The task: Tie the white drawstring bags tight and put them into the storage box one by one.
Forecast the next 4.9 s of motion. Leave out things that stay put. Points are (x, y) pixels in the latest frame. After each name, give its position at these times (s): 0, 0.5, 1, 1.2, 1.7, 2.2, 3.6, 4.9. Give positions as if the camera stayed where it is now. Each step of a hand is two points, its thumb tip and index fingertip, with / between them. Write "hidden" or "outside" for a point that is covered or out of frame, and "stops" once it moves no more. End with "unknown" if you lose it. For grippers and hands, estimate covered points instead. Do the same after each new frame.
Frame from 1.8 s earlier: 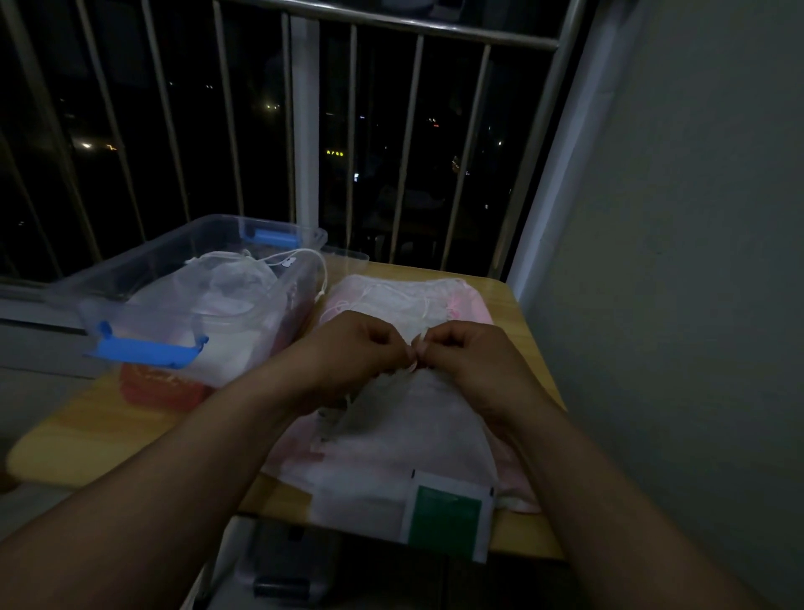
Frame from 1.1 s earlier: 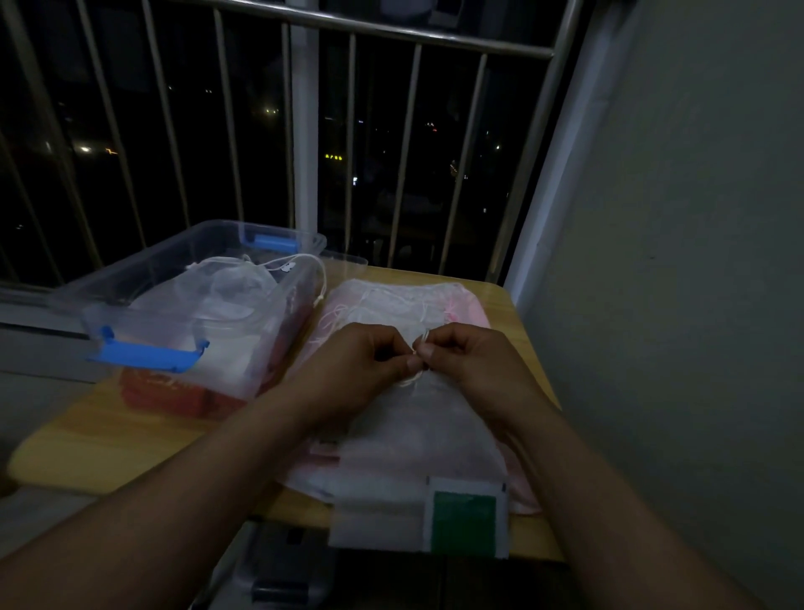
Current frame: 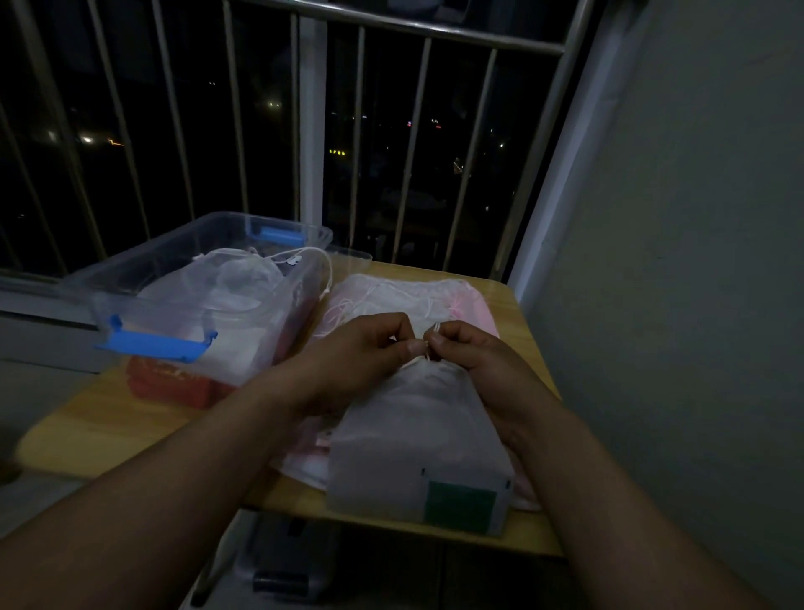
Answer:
white drawstring bag with green packet: (420, 443) (430, 443) (423, 416) (424, 406) (408, 396) (418, 380) (220, 273) (220, 273)
white drawstring bag with green packet: hidden hidden hidden hidden hidden hidden (394, 358) (420, 362)
left hand: (423, 340)/(409, 359) (406, 349)/(393, 367) (392, 319)/(381, 346) (411, 316)/(411, 355) (394, 314)/(385, 341) (375, 307)/(381, 316) (345, 316)/(355, 321) (375, 332)/(384, 342)
right hand: (427, 339)/(421, 344) (448, 343)/(443, 346) (437, 352)/(433, 367) (444, 340)/(439, 360) (449, 334)/(432, 341) (464, 345)/(450, 348) (449, 340)/(448, 351) (455, 336)/(440, 333)

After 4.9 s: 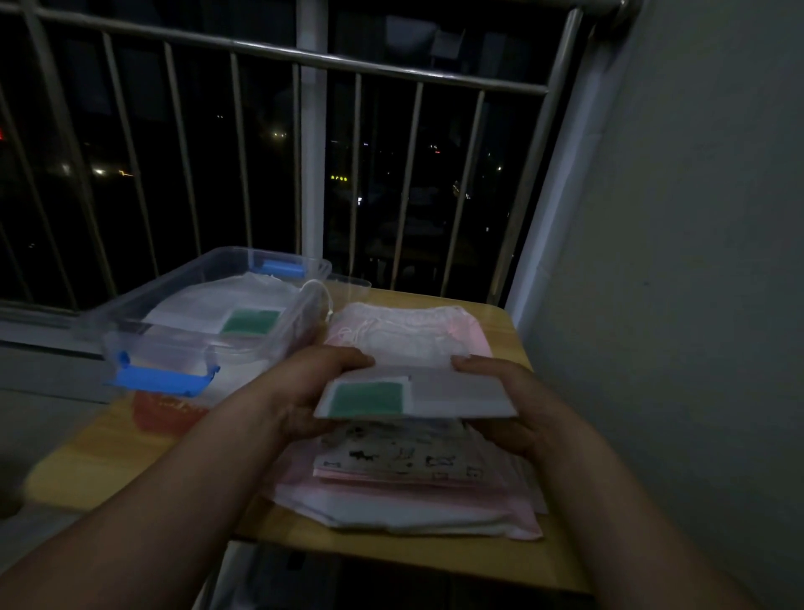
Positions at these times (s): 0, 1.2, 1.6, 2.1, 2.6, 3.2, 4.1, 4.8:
white drawstring bag with green packet: (415, 391) (413, 448) (402, 483) (444, 497) (425, 495) (405, 505) (402, 494) (412, 489)
left hand: (371, 362)/(380, 372) (360, 336)/(364, 342) (361, 337)/(366, 345) (421, 363)/(426, 386) (415, 348)/(416, 366) (380, 313)/(400, 324) (407, 365)/(401, 384) (417, 384)/(401, 394)
right hand: (448, 366)/(434, 362) (466, 356)/(471, 365) (469, 356)/(485, 370) (442, 336)/(427, 336) (408, 388)/(401, 391) (390, 392)/(388, 409) (411, 380)/(411, 387) (417, 370)/(408, 379)

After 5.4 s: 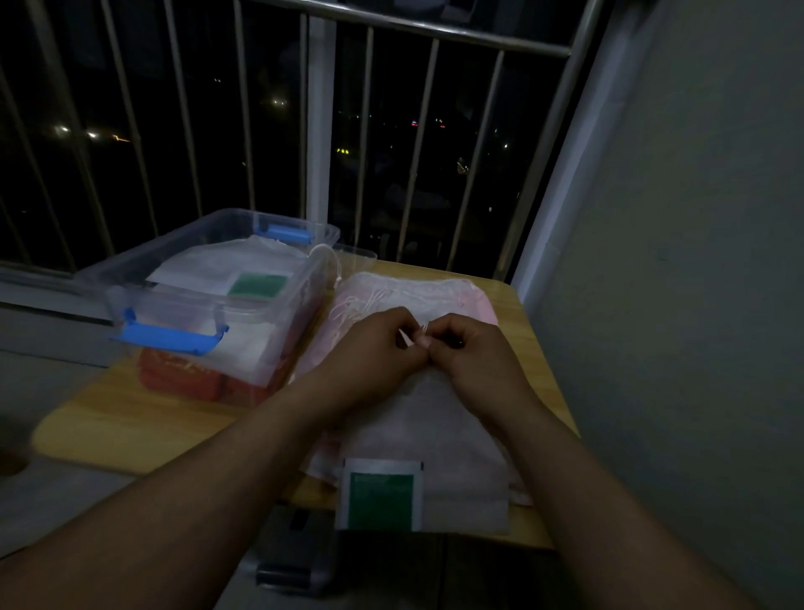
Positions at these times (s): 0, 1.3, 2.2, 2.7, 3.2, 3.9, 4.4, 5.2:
white drawstring bag with green packet: (425, 453) (431, 433) (430, 425) (425, 371) (420, 330) (239, 268) (203, 278) (219, 280)
left hand: (429, 341)/(416, 349) (406, 321)/(404, 335) (403, 303)/(402, 329) (390, 302)/(397, 327) (357, 289)/(377, 307) (342, 305)/(371, 325) unknown
right hand: (424, 338)/(416, 338) (433, 335)/(431, 339) (435, 334)/(435, 341) (454, 327)/(440, 338) (461, 315)/(447, 324) (278, 238)/(307, 241) (233, 269)/(265, 276) (462, 338)/(460, 364)

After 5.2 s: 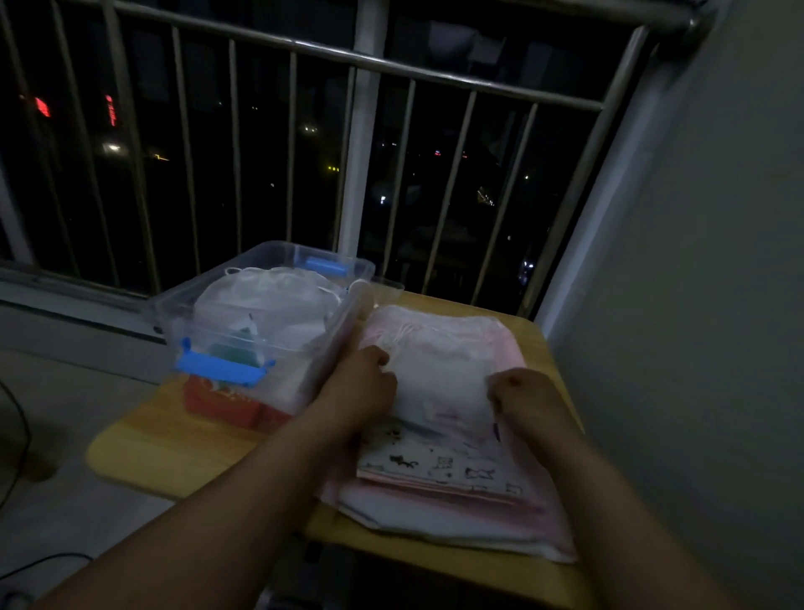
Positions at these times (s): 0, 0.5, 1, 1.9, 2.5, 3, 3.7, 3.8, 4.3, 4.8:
white drawstring bag with pink candy: (440, 384) (439, 386) (441, 388) (459, 426) (444, 462) (451, 455) (442, 508) (442, 509) (445, 501) (435, 518)
left hand: (389, 373)/(387, 357) (399, 393)/(391, 363) (404, 391)/(393, 360) (430, 366)/(439, 377) (427, 357)/(441, 363) (397, 346)/(413, 357) (468, 367)/(473, 385) (468, 368)/(471, 385) (461, 362)/(457, 378) (437, 332)/(451, 344)
right hand: (494, 382)/(491, 409) (473, 408)/(480, 420) (475, 386)/(480, 408) (485, 392)/(465, 395) (489, 373)/(473, 372) (512, 381)/(517, 390) (493, 344)/(474, 343) (487, 345)/(467, 341) (458, 397)/(449, 402) (441, 412)/(438, 420)

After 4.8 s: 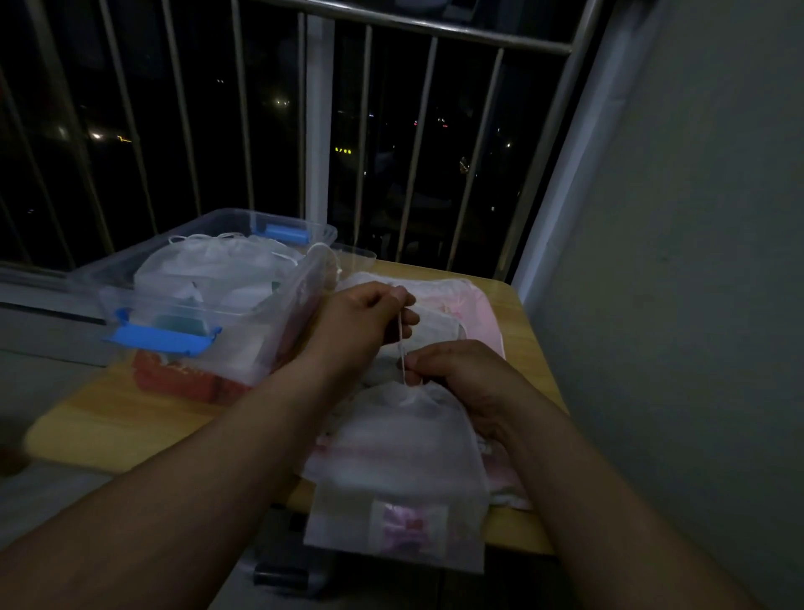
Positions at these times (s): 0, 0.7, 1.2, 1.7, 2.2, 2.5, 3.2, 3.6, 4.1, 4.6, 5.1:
white drawstring bag with pink candy: (400, 475) (393, 467) (396, 457) (400, 466) (402, 462) (421, 461) (415, 459) (414, 453) (415, 439) (423, 442) (421, 439)
left hand: (394, 289)/(411, 302) (424, 334)/(419, 347) (417, 343)/(413, 360) (419, 367)/(416, 364) (421, 360)/(412, 368) (424, 360)/(414, 370) (417, 353)/(410, 364) (424, 343)/(404, 358) (404, 332)/(395, 351) (417, 327)/(415, 357) (422, 332)/(408, 358)
right hand: (401, 370)/(401, 380) (420, 362)/(414, 365) (420, 350)/(417, 355) (423, 363)/(422, 360) (424, 354)/(420, 351) (427, 352)/(421, 352) (419, 351)/(417, 351) (428, 345)/(422, 347) (437, 347)/(434, 352) (448, 338)/(442, 348) (442, 339)/(438, 366)

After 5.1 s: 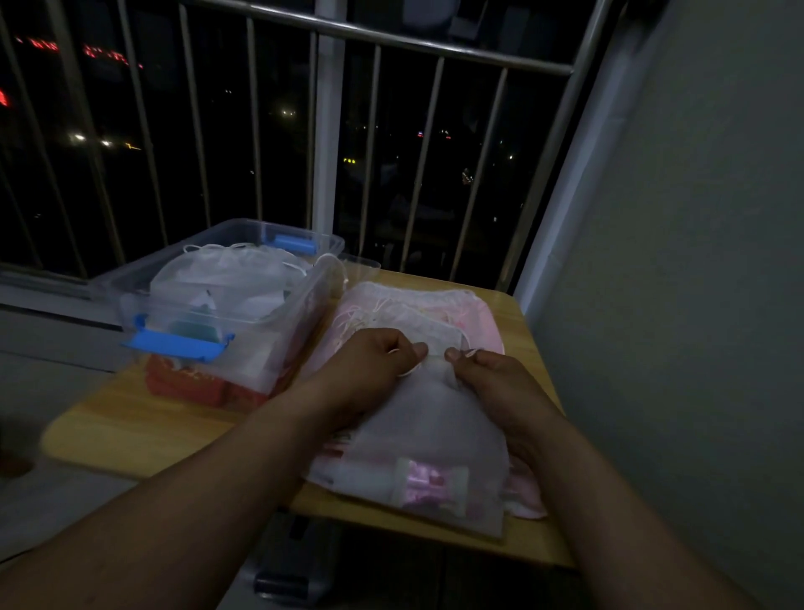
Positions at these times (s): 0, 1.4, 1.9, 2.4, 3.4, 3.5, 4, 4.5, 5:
white drawstring bag with pink candy: (425, 447) (312, 189) (255, 245) (250, 254) stops
white drawstring bag with black cable: hidden (383, 364) (383, 364) (383, 364) (415, 349) (420, 341) (437, 405) (427, 442) (429, 434)
left hand: (427, 342)/(413, 367) (368, 343)/(369, 341) (361, 326)/(372, 326) (355, 316)/(364, 321) (387, 317)/(370, 322) (393, 302)/(389, 320) (394, 333)/(401, 339) (395, 333)/(410, 339) (364, 326)/(384, 332)
right hand: (447, 348)/(442, 375) (339, 163)/(338, 167) (263, 242)/(282, 263) (392, 260)/(384, 290) (444, 347)/(431, 345) (452, 339)/(437, 337) (455, 365)/(437, 367) (458, 342)/(440, 351) (496, 346)/(505, 357)

